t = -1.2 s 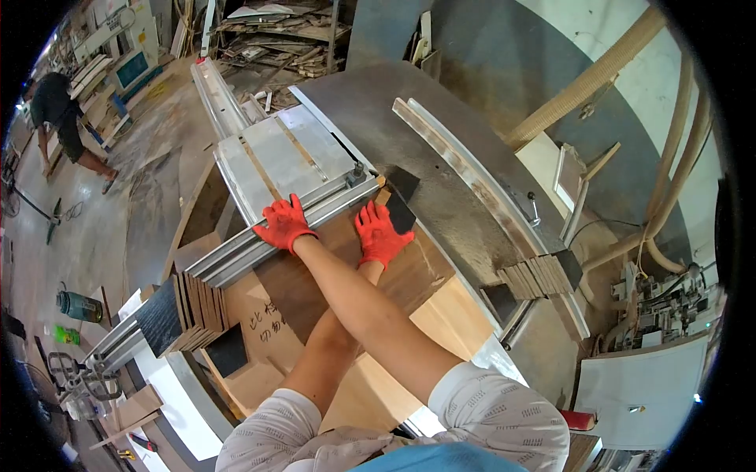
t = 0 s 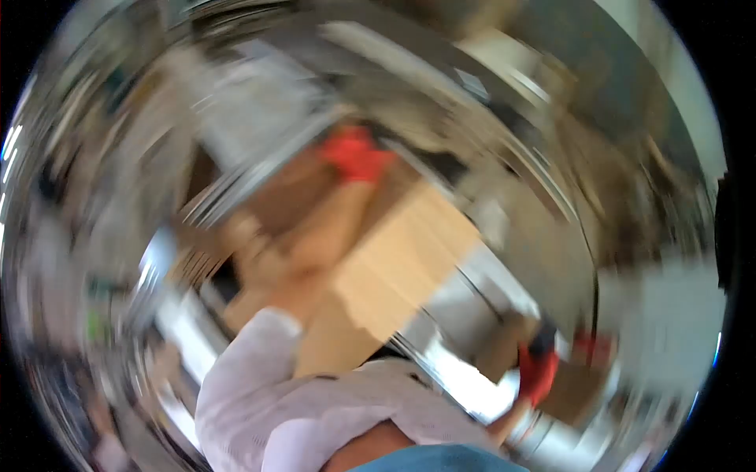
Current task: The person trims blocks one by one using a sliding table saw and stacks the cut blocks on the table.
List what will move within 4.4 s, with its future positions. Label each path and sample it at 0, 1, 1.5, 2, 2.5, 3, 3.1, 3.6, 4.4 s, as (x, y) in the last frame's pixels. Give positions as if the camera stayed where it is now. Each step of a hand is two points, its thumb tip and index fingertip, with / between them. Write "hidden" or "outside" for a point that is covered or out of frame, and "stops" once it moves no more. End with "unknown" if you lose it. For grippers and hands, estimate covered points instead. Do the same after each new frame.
black laminated block: (378, 137) (235, 266) (233, 284) stops
black laminated block: (542, 337) (456, 246) (412, 205) (382, 131) (384, 123) (374, 120) stops
saw sliding table with fence and wooden top: (325, 236) (325, 236) (325, 236) (325, 236) (325, 236) (325, 236) (325, 236) (317, 201) (306, 196)
left hand: (386, 148)/(359, 135) (237, 302)/(213, 288) (236, 292)/(213, 287) (324, 184)/(301, 163) (369, 140)/(336, 118) (365, 137)/(333, 118) (364, 136)/(332, 118) (355, 126)/(324, 110) (349, 116)/(321, 103)
right hand: (522, 344)/(540, 335) (400, 259)/(385, 253) (424, 191)/(419, 186) (383, 118)/(388, 119) (374, 125)/(383, 126) (359, 237)/(364, 230) (355, 244)/(358, 237) (217, 170)/(221, 158) (248, 118)/(241, 112)

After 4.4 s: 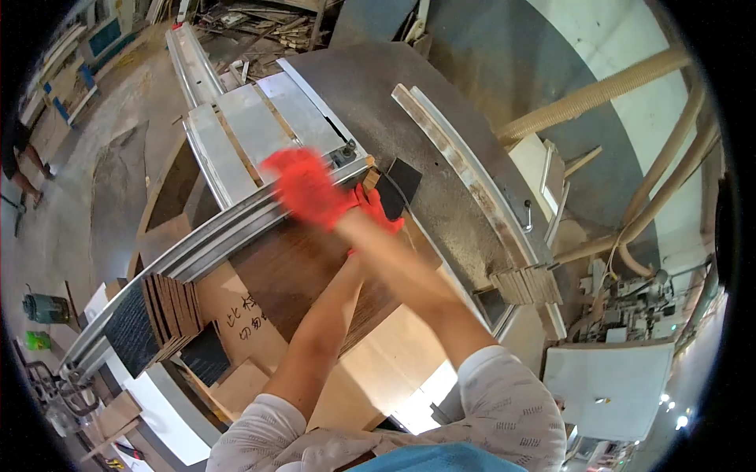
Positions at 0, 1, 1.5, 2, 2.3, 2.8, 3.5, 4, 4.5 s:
black laminated block: (391, 198) (366, 198) (366, 198) (366, 198) (366, 198) (366, 198) (401, 205) (362, 356) (240, 317)
black angled offcut pieces: (406, 176) (473, 201) (506, 302) stops
saw sliding table with fence and wooden top: (313, 283) (326, 277) (314, 262) (334, 279) (348, 299) (380, 341) (371, 336) stops
left hand: (401, 216)/(372, 186) (252, 207)/(229, 206) (247, 217)/(220, 216) (254, 228)/(225, 226) (268, 256)/(238, 246) (409, 394)/(391, 376) (456, 284)/(434, 263) (418, 460)/(412, 458) (273, 452)/(255, 446)
right hand: (281, 184)/(272, 170) (482, 221)/(489, 184) (497, 320)/(518, 305) (491, 316)/(511, 312) (492, 350)/(507, 348) (489, 388)/(497, 383) (484, 390)/(489, 389) (488, 392)/(492, 391) (463, 375)/(475, 365)

